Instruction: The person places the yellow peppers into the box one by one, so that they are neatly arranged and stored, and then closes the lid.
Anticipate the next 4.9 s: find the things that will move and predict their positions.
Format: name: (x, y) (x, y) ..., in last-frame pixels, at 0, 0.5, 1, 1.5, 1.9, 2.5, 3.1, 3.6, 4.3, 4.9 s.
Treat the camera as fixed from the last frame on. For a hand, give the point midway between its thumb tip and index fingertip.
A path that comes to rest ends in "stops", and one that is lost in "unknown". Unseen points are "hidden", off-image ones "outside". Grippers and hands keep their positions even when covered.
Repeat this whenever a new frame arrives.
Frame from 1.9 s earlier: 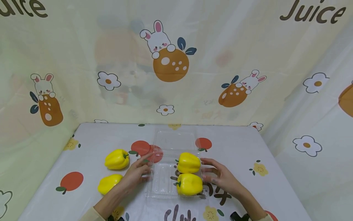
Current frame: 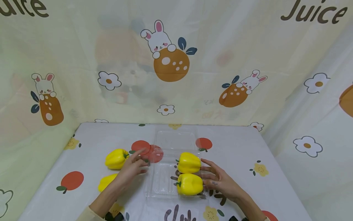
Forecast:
yellow bell pepper: (108, 183) (108, 183) (108, 183) (108, 183) (108, 183) (108, 183) (108, 183) (115, 184) (115, 184) (119, 177)
left hand: (152, 153) (147, 147) (142, 146) (138, 155) (131, 159) (130, 169) (127, 175) (126, 179) (125, 180) (129, 171)

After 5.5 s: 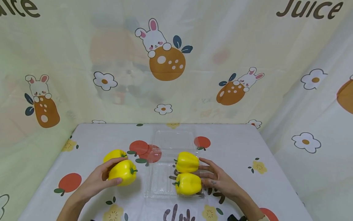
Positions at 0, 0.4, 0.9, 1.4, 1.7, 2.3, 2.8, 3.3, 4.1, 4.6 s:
yellow bell pepper: (123, 173) (130, 174) (138, 175) (146, 175) (148, 177) (155, 181) (158, 182) (160, 182) (161, 183) (162, 184)
left hand: (132, 166) (139, 167) (149, 168) (157, 169) (160, 170) (167, 175) (170, 175) (172, 177) stops

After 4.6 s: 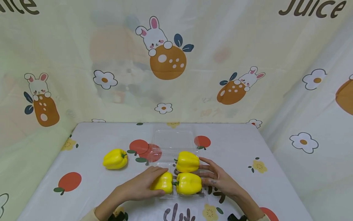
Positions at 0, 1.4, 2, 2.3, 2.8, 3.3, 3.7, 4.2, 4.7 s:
left hand: (173, 178) (145, 154) (130, 148) (130, 150) (129, 151) (128, 153) (128, 154) (128, 152) (130, 151)

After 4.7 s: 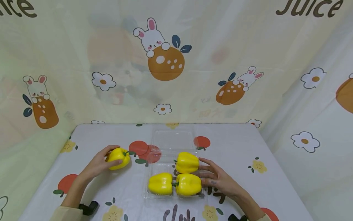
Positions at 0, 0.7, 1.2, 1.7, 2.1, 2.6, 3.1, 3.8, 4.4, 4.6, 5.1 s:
yellow bell pepper: (118, 158) (125, 159) (131, 159) (138, 159) (144, 161) (148, 160) (155, 158) (159, 160) (162, 161) stops
left hand: (129, 152) (135, 152) (142, 153) (149, 153) (154, 155) (160, 154) (165, 152) (170, 155) (173, 157) stops

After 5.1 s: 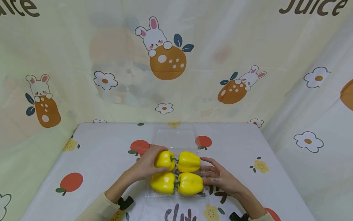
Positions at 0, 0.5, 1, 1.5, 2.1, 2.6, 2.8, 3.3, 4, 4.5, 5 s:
left hand: (175, 158) (174, 160) (174, 160) (174, 160) (174, 159) (175, 160) (175, 160) (175, 156) (176, 157) (173, 154) (154, 139)

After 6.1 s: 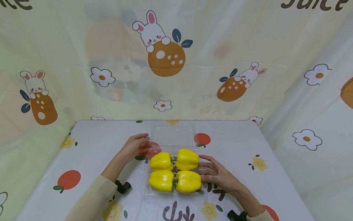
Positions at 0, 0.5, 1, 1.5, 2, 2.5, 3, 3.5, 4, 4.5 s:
clear plastic box with hinged lid: (174, 163) (174, 163) (174, 162) (174, 160) (175, 161) (175, 163) (175, 166) (176, 170) stops
left hand: (155, 136) (157, 137) (157, 135) (156, 135) (156, 139) (155, 143) (153, 145) (152, 152) (153, 159) (153, 166)
right hand: (204, 164) (205, 164) (205, 164) (204, 164) (205, 164) (205, 164) (205, 164) (205, 165) (210, 162) (212, 165)

